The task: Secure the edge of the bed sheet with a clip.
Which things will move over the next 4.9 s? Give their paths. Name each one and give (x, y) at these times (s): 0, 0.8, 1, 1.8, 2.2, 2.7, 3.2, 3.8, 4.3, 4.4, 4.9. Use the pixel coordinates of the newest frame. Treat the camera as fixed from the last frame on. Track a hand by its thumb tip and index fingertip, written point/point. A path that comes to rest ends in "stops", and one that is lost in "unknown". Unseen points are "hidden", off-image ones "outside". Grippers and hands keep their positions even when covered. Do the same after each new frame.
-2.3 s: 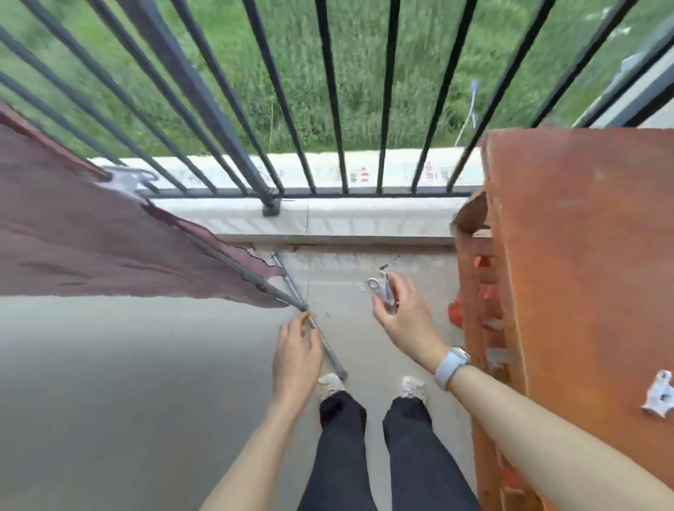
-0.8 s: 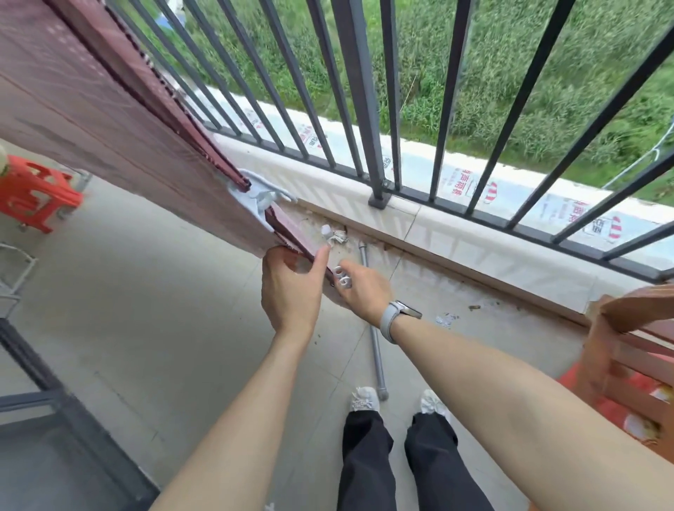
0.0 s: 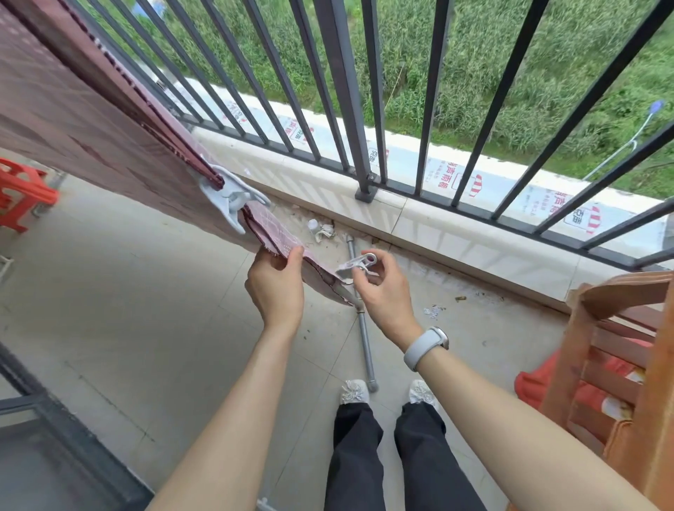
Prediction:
white plastic clip: (358, 267) (321, 266) (319, 262) (319, 262) (319, 262) (319, 262) hidden hidden hidden hidden hidden
white plastic clip: hidden hidden hidden outside outside (157, 408) outside outside outside outside outside
left hand: (294, 245)/(291, 252) (296, 243)/(296, 270) (298, 273)/(298, 259) outside outside (129, 354)/(130, 325) outside outside outside outside outside
right hand: (354, 267)/(359, 252) (315, 275)/(327, 257) (335, 288)/(354, 254) outside outside (230, 361)/(242, 334) outside outside outside outside outside

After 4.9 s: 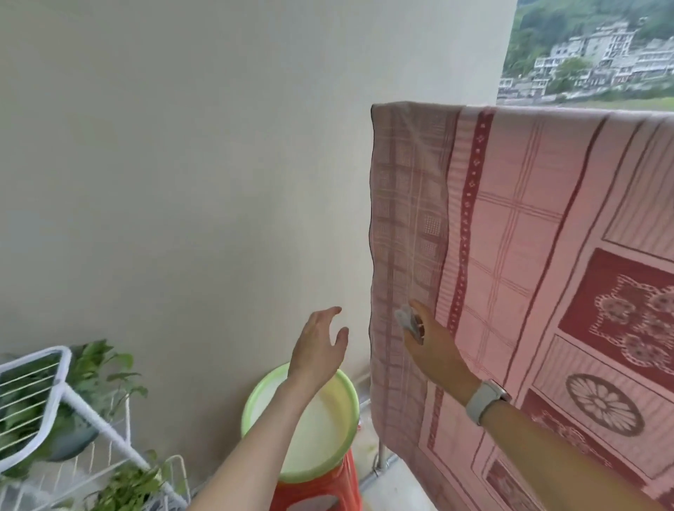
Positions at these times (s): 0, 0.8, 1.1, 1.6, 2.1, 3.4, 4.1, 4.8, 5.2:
white plastic clip: (411, 322) (393, 245) (399, 252) (381, 259) (387, 278) (364, 218) (367, 222) hidden hidden
left hand: (343, 325)/(339, 305) (382, 275)/(378, 284) (378, 238)/(386, 231) (385, 226)/(391, 226) (371, 215)/(385, 223) (379, 243)/(381, 243) (379, 258)/(375, 239) unknown
right hand: (401, 325)/(406, 295) (375, 238)/(391, 239) (390, 244)/(388, 250) (373, 259)/(372, 247) (377, 275)/(386, 245) (356, 202)/(363, 201) (426, 268)/(424, 249) unknown

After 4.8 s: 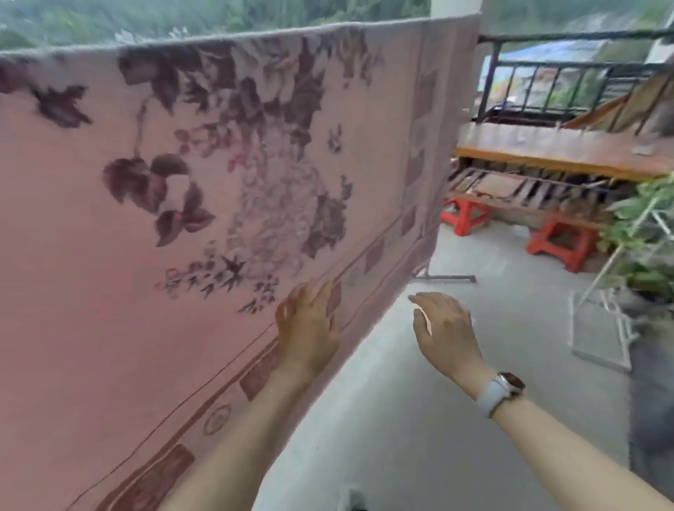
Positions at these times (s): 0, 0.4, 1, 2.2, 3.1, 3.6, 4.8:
white plastic clip: hidden (521, 139) (521, 139) (521, 139) (491, 144) (478, 180) outside
left hand: (339, 308)/(333, 277) (466, 207)/(463, 193) (556, 151)/(554, 140) (510, 146)/(500, 143) (493, 149)/(479, 156) (506, 192)/(494, 207) outside
right hand: (425, 308)/(415, 300) (540, 206)/(533, 210) (608, 154)/(604, 156) (526, 139)/(526, 139) (496, 142)/(489, 143) (486, 176)/(478, 180) outside

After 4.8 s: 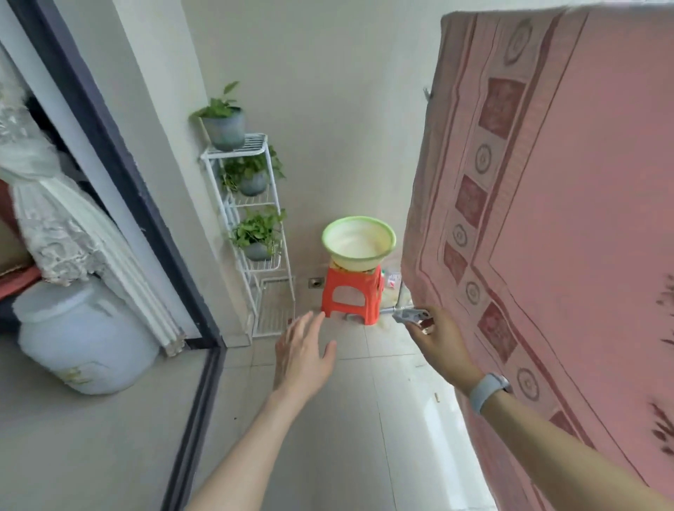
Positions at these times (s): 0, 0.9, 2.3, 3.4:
white plastic clip: (413, 317) (416, 180) (415, 173) (417, 166)
left hand: (332, 342)/(321, 313) (385, 183)/(383, 177) (419, 172)/(420, 171) (416, 186)/(414, 186)
right hand: (404, 327)/(410, 321) (412, 178)/(417, 176) (414, 168)/(422, 162) (412, 163)/(419, 165)

